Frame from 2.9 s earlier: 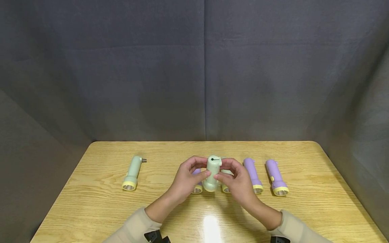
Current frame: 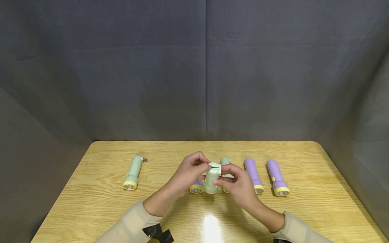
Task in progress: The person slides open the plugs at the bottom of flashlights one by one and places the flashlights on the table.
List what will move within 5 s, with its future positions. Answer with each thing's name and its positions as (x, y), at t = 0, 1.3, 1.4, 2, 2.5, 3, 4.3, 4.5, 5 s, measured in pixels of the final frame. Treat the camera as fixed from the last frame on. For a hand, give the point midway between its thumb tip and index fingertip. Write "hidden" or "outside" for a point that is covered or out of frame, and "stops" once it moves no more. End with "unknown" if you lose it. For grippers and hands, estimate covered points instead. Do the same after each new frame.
right hand: (214, 175) (213, 175) (213, 175) (212, 175) (213, 175) (212, 174) (217, 171) (217, 170) (217, 168)

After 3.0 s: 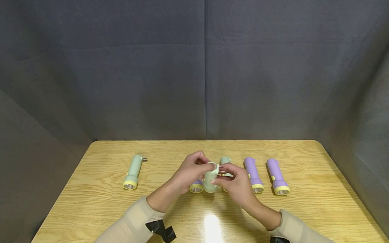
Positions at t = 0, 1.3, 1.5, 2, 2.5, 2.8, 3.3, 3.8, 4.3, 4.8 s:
light green flashlight: (211, 178) (214, 174) (214, 173) (215, 173) (215, 172) (215, 172) (214, 171) (211, 168) stops
left hand: (212, 164) (213, 162) (213, 162) (212, 162) (212, 160) (212, 158) (210, 154) (207, 152) stops
right hand: (212, 173) (217, 171) (217, 169) (217, 167) (217, 165) (218, 165) (218, 164) (216, 166) (213, 171) (212, 170)

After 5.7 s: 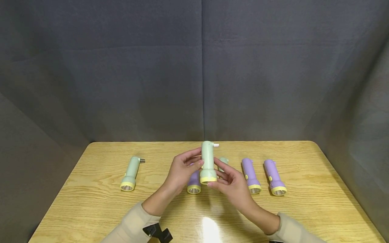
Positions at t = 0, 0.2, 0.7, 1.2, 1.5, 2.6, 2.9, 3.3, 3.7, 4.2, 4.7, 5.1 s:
light green flashlight: (208, 163) (208, 164) (207, 163) (202, 162) (196, 163) (176, 165) (172, 167) (166, 168) (162, 170) (157, 174) stops
left hand: (203, 153) (203, 154) (203, 154) (198, 153) (193, 153) (174, 156) (170, 157) (165, 158) (160, 160) (156, 165) stops
right hand: (211, 167) (211, 168) (210, 167) (204, 166) (199, 166) (179, 167) (175, 168) (170, 169) (166, 171) (161, 174) stops

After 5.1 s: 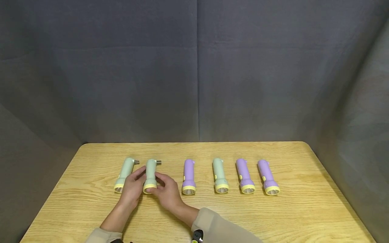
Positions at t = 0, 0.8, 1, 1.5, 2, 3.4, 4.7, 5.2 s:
left hand: (149, 168) (147, 166) (147, 166) (146, 165) (146, 165) (146, 161) (173, 165) (181, 165)
right hand: (154, 176) (152, 176) (152, 176) (151, 175) (151, 176) (153, 178) (188, 183) (193, 180)

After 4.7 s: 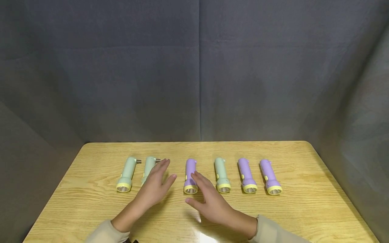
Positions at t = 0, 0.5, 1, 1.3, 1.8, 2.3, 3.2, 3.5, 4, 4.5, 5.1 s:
left hand: (175, 164) (183, 165) (186, 164) (188, 162) (189, 162) (190, 163) stops
right hand: (190, 182) (195, 180) (194, 177) (192, 176) (191, 174) (191, 174) (192, 174) (192, 173) (192, 172) (193, 174) (195, 172)

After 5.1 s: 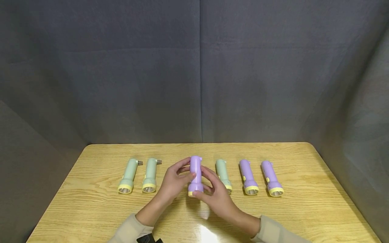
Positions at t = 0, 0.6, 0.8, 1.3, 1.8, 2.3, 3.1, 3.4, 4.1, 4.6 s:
right hand: (197, 174) (202, 167) (203, 166) (204, 165) (204, 166) (203, 165) (204, 166) (204, 168) stops

